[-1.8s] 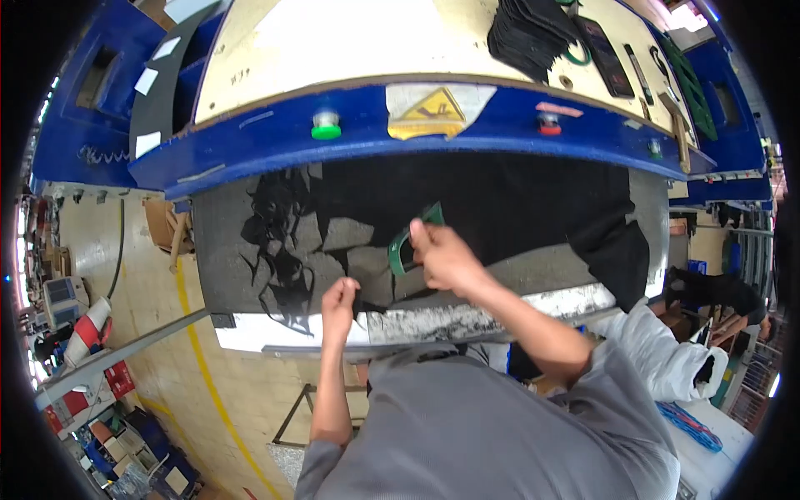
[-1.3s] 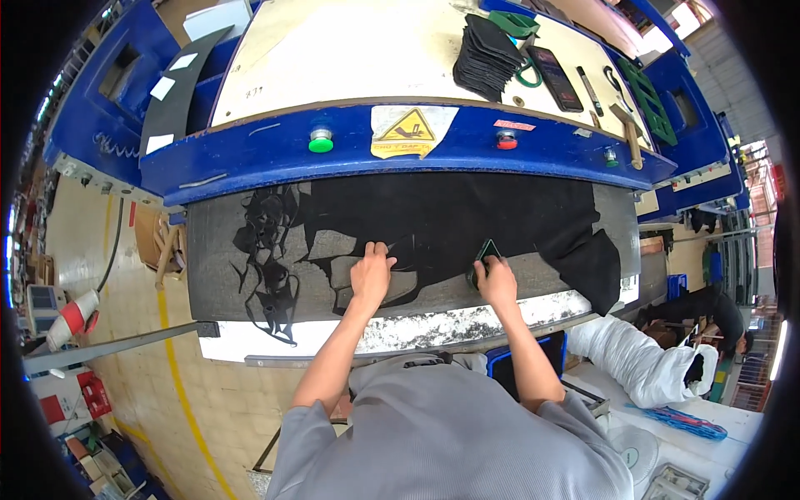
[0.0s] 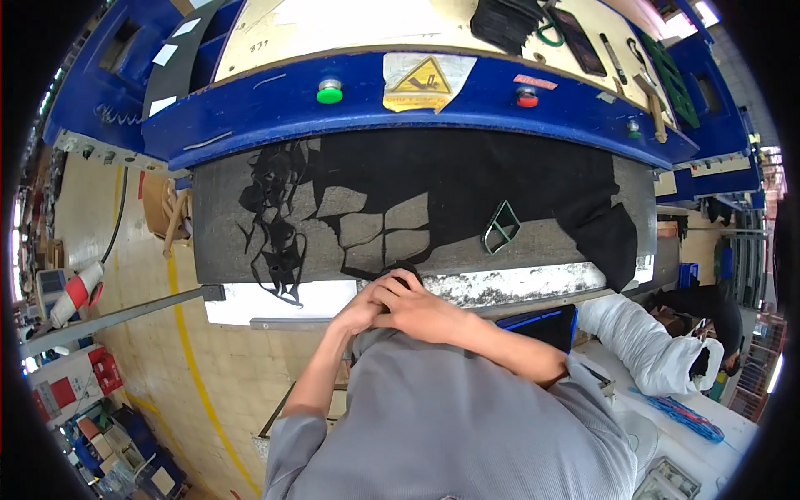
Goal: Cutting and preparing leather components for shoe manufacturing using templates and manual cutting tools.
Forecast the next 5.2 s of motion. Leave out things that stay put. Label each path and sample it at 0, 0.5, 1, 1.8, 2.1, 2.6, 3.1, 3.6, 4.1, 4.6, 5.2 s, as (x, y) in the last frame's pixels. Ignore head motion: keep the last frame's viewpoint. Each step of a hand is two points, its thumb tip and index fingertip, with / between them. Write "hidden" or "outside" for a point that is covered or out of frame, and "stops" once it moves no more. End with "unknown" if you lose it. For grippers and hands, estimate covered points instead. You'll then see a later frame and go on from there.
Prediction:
green metal cutting die: (501, 227) (501, 227) (501, 227) (501, 227) (501, 227) (501, 227) (501, 227) (501, 227) (506, 217) (487, 219) (396, 199)
black cut leather pieces: (401, 271) (409, 285) (419, 291) (413, 272) (421, 221) (472, 62) (487, 25) (475, 26) (532, 5) stops
left hand: (397, 308)/(404, 282) (411, 301)/(414, 266) (410, 311)/(428, 275) (431, 277)/(441, 269) (451, 232)/(456, 230) (516, 44)/(513, 34) (499, 16)/outside (501, 24)/outside (368, 286)/(369, 280) (386, 315)/(377, 325) (377, 228)/(368, 213)
right hand: (399, 323)/(383, 317) (421, 283)/(430, 265) (427, 267)/(428, 263) (426, 256)/(421, 247) (442, 211)/(438, 200) (520, 13)/outside (527, 26)/(539, 5) (522, 27)/(537, 1) (489, 238)/(493, 226) (480, 225)/(486, 220) (423, 206)/(411, 183)

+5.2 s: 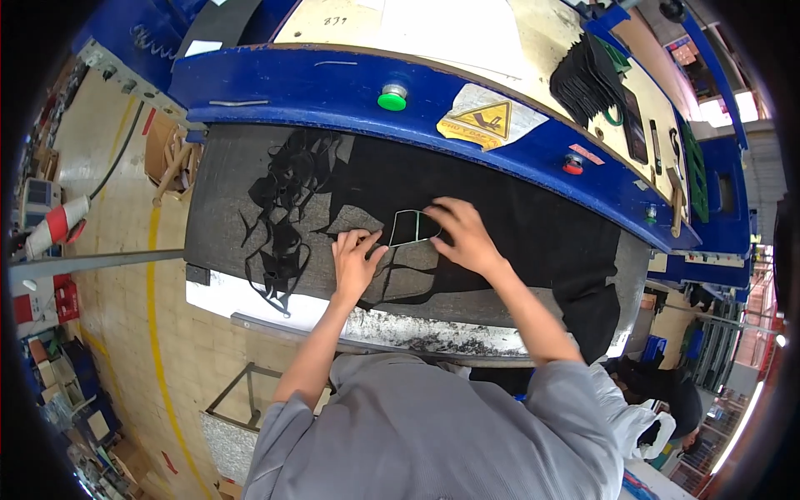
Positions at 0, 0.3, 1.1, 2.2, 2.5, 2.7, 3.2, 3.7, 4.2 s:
green metal cutting die: (414, 227) (418, 225) (412, 224) (405, 248) (405, 248) (405, 248) (405, 248) (415, 228) (471, 245)
grey sliding cutting table: (419, 259) (419, 259) (419, 259) (427, 231) (423, 225) (425, 221) (432, 223) (416, 253) (416, 253)
left hand: (384, 249)/(379, 231) (384, 246)/(381, 231) (379, 244)/(379, 234) (385, 325)/(379, 326) (388, 319)/(381, 320) (390, 318)/(382, 320) (387, 319)/(382, 320) (367, 266)/(357, 281) (374, 228)/(370, 228)
right hand: (437, 240)/(432, 215) (441, 240)/(445, 217) (432, 240)/(437, 218) (386, 197)/(401, 199) (388, 264)/(399, 272) (417, 335)/(427, 329) (416, 338)/(426, 328) (404, 225)/(408, 224) (486, 228)/(471, 237)

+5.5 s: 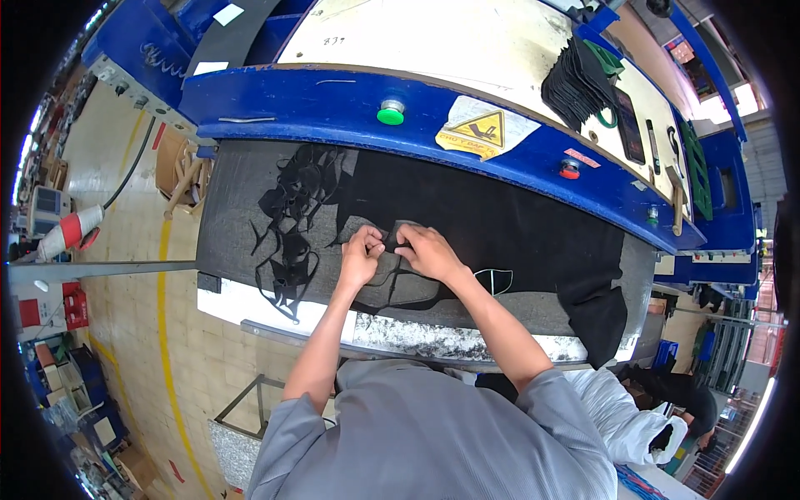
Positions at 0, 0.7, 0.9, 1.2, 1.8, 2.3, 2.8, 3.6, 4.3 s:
green-handled scissors: (608, 110) (608, 110) (608, 110) (608, 110) (608, 110) (608, 110) (576, 102) (650, 169) (400, 293)
black cut leather piece: (389, 237) (384, 235) (391, 236) (386, 237) (393, 237) (406, 234) (397, 228) stops
left hand: (384, 248)/(381, 239) (387, 243)/(378, 239) (388, 238)/(384, 236) (387, 236)/(383, 230) (391, 248)/(392, 226) (396, 241)/(401, 226) (396, 236)/(388, 216) (399, 241)/(401, 233) (406, 231)/(407, 229)
right hand: (398, 253)/(405, 245) (397, 251)/(398, 248) (401, 252)/(398, 248) (397, 255)/(394, 251) (427, 224)/(426, 205) (633, 158)/(631, 156) (579, 87)/(589, 90) (637, 191)/(644, 152) (430, 279)/(378, 296)

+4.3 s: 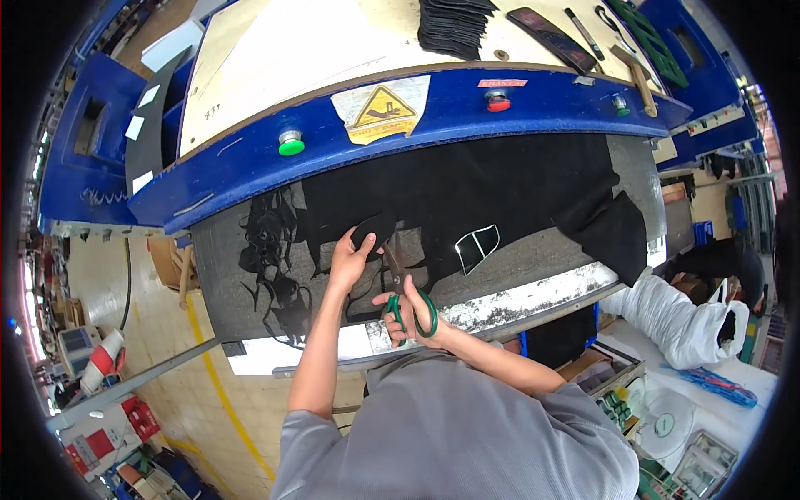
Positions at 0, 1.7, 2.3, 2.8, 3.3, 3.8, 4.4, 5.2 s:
green-handled scissors: (402, 290) (426, 293) (400, 303) (386, 294) (389, 290) stops
black cut leather piece: (372, 232) (344, 246) (358, 214) (344, 219) (353, 228) (349, 235) stops
left hand: (376, 234)/(379, 231) (346, 237)/(330, 230) (369, 223)/(354, 228) (358, 227)/(348, 235) (366, 242)/(349, 231) (368, 240)/(350, 238) stops
right hand: (412, 272)/(375, 304) (418, 301)/(421, 293) (400, 298)/(388, 312) (376, 297)/(387, 317) (383, 296)/(383, 311) (381, 297)/(396, 305) (387, 296)/(393, 312) (388, 296)/(398, 313)

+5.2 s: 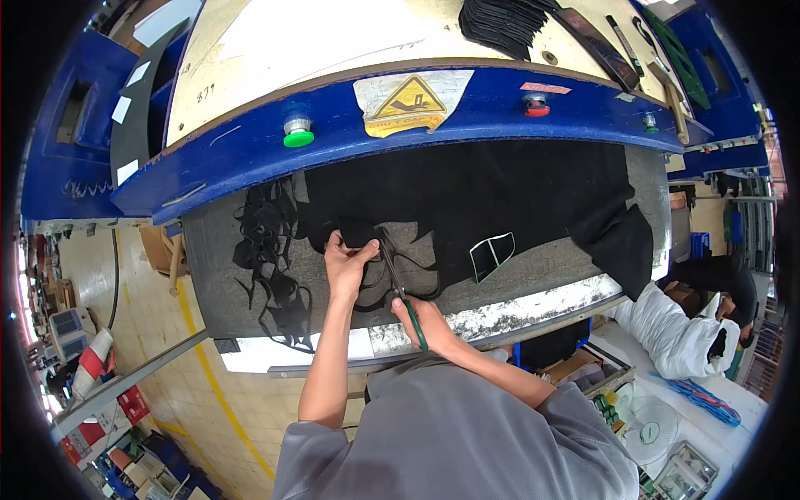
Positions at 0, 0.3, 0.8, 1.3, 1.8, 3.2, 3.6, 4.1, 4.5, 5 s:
green-handled scissors: (402, 296) (402, 295) (398, 292) (416, 257) (426, 272) (399, 275) (393, 278) (577, 158) (656, 75) (653, 68)
black cut leather piece: (358, 232) (356, 233) (355, 234) (366, 260) (379, 279) (369, 277) (362, 277) (352, 279) (417, 278) (454, 207)
left hand: (375, 242)/(359, 232) (375, 242)/(359, 232) (373, 242)/(359, 232) (374, 279)/(380, 271) (388, 266)/(391, 266) (356, 256)/(361, 259) (354, 257)/(359, 260) (351, 285)/(348, 289) (408, 287)/(382, 240) (428, 208)/(405, 180)
right hand: (395, 300)/(403, 316) (393, 298)/(402, 315) (392, 294)/(397, 313) (395, 271)/(401, 267) (405, 279)/(408, 290) (394, 288)/(410, 285) (388, 289)/(407, 288) (559, 163)/(571, 157) (647, 69)/(650, 71) (472, 190)/(478, 196)

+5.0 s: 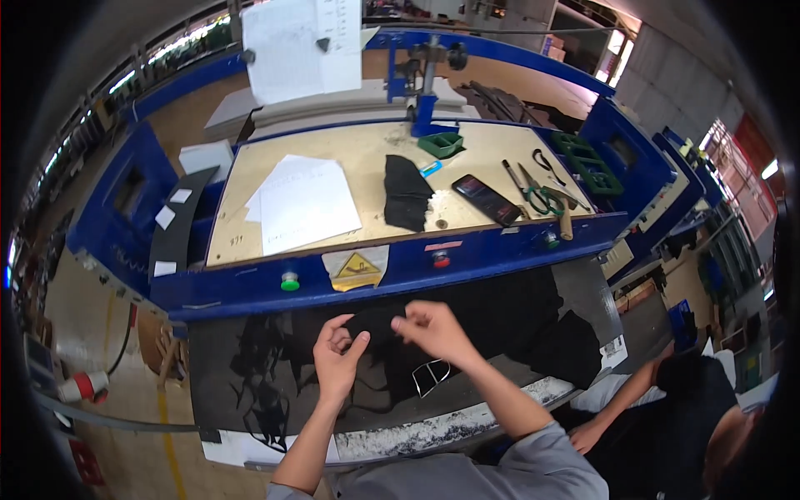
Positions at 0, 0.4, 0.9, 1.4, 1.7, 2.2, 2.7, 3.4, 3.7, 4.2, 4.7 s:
green metal cutting die: (431, 376) (431, 376) (431, 376) (440, 374) (441, 376) (440, 377) (470, 382) (421, 379) stops
black cut leather piece: (374, 327) (413, 177) (402, 185) (402, 185) (402, 185) (402, 185) (402, 185) hidden hidden hidden hidden
large black leather sheet: (450, 306) (450, 306) (450, 306) (450, 306) (450, 306) (417, 330) stops
left hand: (368, 335)/(353, 318) (397, 213)/(399, 216) (328, 359)/(320, 348) (318, 377)/(313, 367) (309, 350)/(301, 332) (296, 336)/(288, 328) (404, 403)/(399, 380) (412, 402)/(401, 394) (409, 404)/(402, 401) (406, 404)/(402, 400) (406, 412)/(392, 402)
right hand: (393, 321)/(400, 326) (403, 159)/(409, 158) (429, 181)/(437, 169) (437, 377)/(442, 373) (437, 375)/(444, 375) (435, 375)/(443, 378) (467, 382)/(476, 384) (443, 377)/(440, 359) (442, 386)/(437, 364) (442, 386)/(439, 366) (458, 375)/(459, 354)

